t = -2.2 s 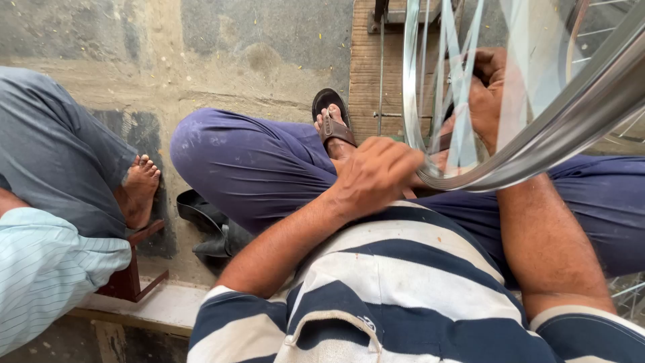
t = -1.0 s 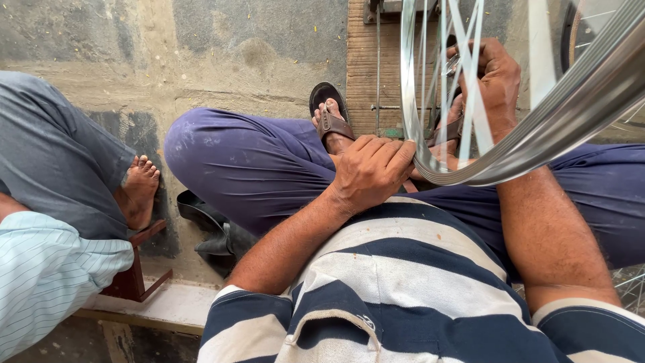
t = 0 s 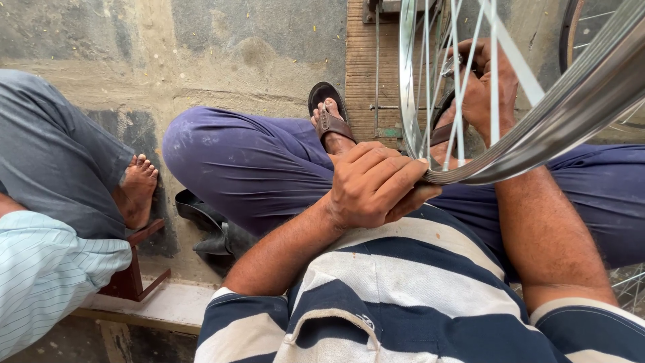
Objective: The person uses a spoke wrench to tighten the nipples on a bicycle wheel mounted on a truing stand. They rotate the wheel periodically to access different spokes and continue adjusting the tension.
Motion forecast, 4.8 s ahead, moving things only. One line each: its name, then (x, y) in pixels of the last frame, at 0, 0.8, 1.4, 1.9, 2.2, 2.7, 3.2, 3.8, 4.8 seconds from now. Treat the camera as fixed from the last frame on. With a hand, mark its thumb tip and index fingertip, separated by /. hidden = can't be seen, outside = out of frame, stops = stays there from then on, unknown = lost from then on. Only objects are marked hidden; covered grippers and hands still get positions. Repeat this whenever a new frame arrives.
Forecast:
silver spoked bicycle wheel: (510, 89) (514, 66) (517, 71) (520, 73) (513, 67) (511, 69) (512, 73) outside (537, 19)
small metal spoke wrench: (450, 65) (428, 90) (429, 90) (432, 91) (435, 90) hidden hidden hidden hidden
left hand: (433, 191)/(417, 166) (430, 53)/(429, 31) (435, 62)/(437, 46) (436, 62)/(438, 49) (441, 56)/(444, 32) (452, 79)/(445, 36) (452, 83)/(448, 40) (415, 59)/(406, 26) (379, 88)/(367, 64)
right hand: (458, 59)/(458, 54) (436, 90)/(430, 78) (425, 99)/(433, 86) (425, 100)/(422, 82) (434, 93)/(435, 77) (429, 85)/(438, 76) (433, 90)/(441, 94) (430, 87)/(426, 73) (475, 54)/(464, 35)

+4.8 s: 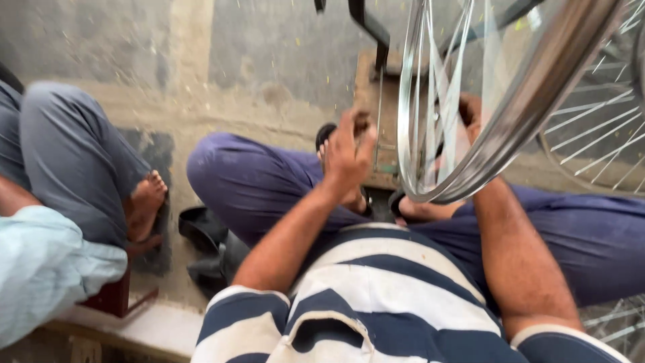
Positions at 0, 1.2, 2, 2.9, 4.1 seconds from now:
silver spoked bicycle wheel: (494, 91) (491, 134) (489, 136) (489, 137) (480, 134)
left hand: (373, 131)/(364, 112) (390, 155)/(388, 146) (386, 155)/(386, 147) (389, 154)/(385, 145) (398, 190)/(397, 178)
right hand: (452, 114)/(444, 98) (445, 111)/(444, 109) (454, 116)/(446, 110) (441, 113)/(441, 107) (442, 117)/(438, 111)

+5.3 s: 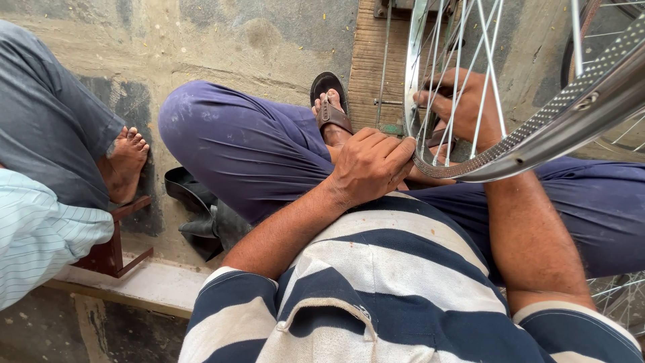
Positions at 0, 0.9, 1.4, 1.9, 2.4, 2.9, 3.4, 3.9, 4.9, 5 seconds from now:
small metal spoke wrench: (423, 91) (421, 92) (419, 91) (416, 94) (430, 87) (418, 89) (413, 90) (441, 82) (422, 86) (421, 87)
left hand: (413, 159)/(411, 141) (413, 160)/(412, 143) (412, 158)/(412, 142) (409, 156)/(411, 136) (410, 161)/(412, 143) (413, 164)/(414, 145) (413, 163)/(414, 145) (420, 167)/(419, 149) stops
right hand: (416, 96)/(429, 84) (417, 100)/(427, 79) (413, 101)/(426, 82) (418, 105)/(431, 84) (431, 88)/(438, 68) (416, 100)/(419, 83) (397, 96)/(420, 83) (446, 74)/(446, 67) (405, 95)/(427, 78) (402, 102)/(434, 80)

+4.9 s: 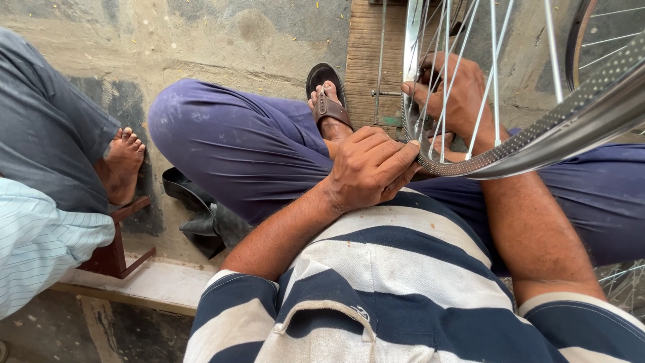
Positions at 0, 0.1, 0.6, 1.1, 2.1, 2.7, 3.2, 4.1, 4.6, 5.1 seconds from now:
silver spoked bicycle wheel: (514, 86) (513, 86) (519, 86) (513, 85) (514, 87) (514, 84) (516, 83) (510, 71) (506, 77) (506, 80)
small metal spoke wrench: (419, 79) (418, 80) (415, 79) (451, 46) (455, 45) (457, 46) (455, 47) (426, 79) (421, 87) (417, 90)
left hand: (421, 163)/(418, 145) (422, 166)/(419, 146) (424, 166)/(421, 147) (459, 185)/(444, 159) (413, 158)/(410, 132) (414, 158)/(411, 133) (443, 170)/(427, 149) (426, 48)/(414, 5) (439, 59)/(431, 17) (438, 61)/(432, 20)
right hand: (402, 88)/(424, 70) (399, 95)/(432, 73) (409, 90)/(420, 64) (442, 52)/(459, 43) (455, 50)/(467, 49) (454, 55)/(466, 50) (456, 52)/(468, 48) (429, 79)/(431, 65) (419, 86)/(423, 72) (417, 94)/(418, 78)

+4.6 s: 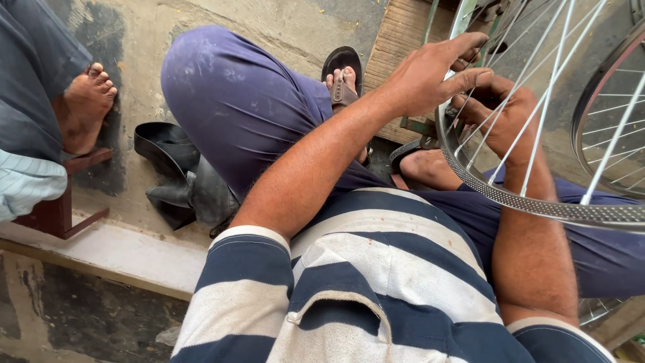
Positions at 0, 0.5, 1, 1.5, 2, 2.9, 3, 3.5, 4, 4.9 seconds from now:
silver spoked bicycle wheel: (544, 111) (543, 114) (545, 113) (548, 109) (550, 113) (613, 129) outside (568, 128) stops
small metal spoke wrench: (457, 101) (452, 104) (456, 102) (495, 93) (468, 105) (481, 92) (498, 78) (513, 70) (511, 65) (503, 71)
left hand: (486, 78)/(482, 34) (484, 80)/(482, 37) (485, 81)/(482, 39) (490, 90)/(485, 45) (491, 87)/(487, 47) (546, 84)/(532, 57) (585, 177)/(588, 122) (438, 159)/(452, 136) (451, 165)/(459, 144) (450, 169)/(458, 143)
right hand: (456, 100)/(461, 87) (453, 107)/(455, 91) (450, 103)/(459, 92) (496, 92)/(501, 79) (458, 103)/(466, 89) (465, 89)/(481, 74) (486, 76)/(496, 65) (496, 73)/(515, 64) (495, 76)/(520, 45) (500, 81)/(504, 59)

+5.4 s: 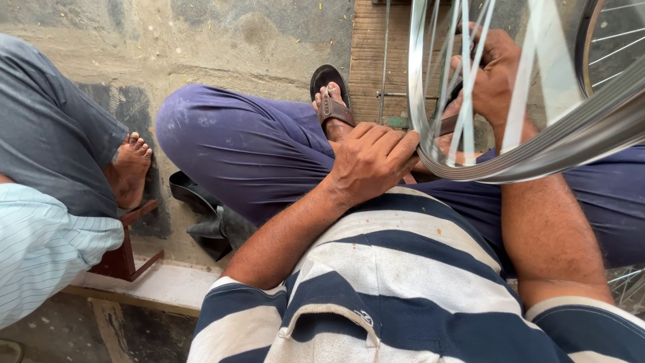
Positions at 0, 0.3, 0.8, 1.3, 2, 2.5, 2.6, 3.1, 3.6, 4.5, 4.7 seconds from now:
silver spoked bicycle wheel: (521, 89) (520, 89) (519, 89) (519, 89) (518, 90) (520, 90) (517, 91) (515, 85) (522, 67) (519, 72) (525, 63)
small metal spoke wrench: (464, 54) (467, 48) (465, 49) (467, 47) (466, 45) (465, 45) (461, 46) (453, 54) (441, 95) (429, 94) (430, 94)
left hand: (418, 156)/(416, 132) (418, 159)/(416, 134) (418, 157)/(416, 133) (418, 156)/(417, 132) (418, 156)/(416, 133) (425, 169)/(417, 148) (424, 165)/(418, 143) (424, 178)/(417, 141) (449, 70)/(431, 19) (444, 71)/(435, 28) (437, 71)/(425, 29)
right hand: (455, 61)/(463, 34) (455, 54)/(462, 29) (455, 58)/(463, 34) (456, 59)/(470, 29) (456, 62)/(465, 31) (455, 58)/(465, 30) (455, 62)/(464, 33) (438, 72)/(456, 43) (439, 98)/(440, 69) (429, 99)/(422, 85) (427, 102)/(424, 86)

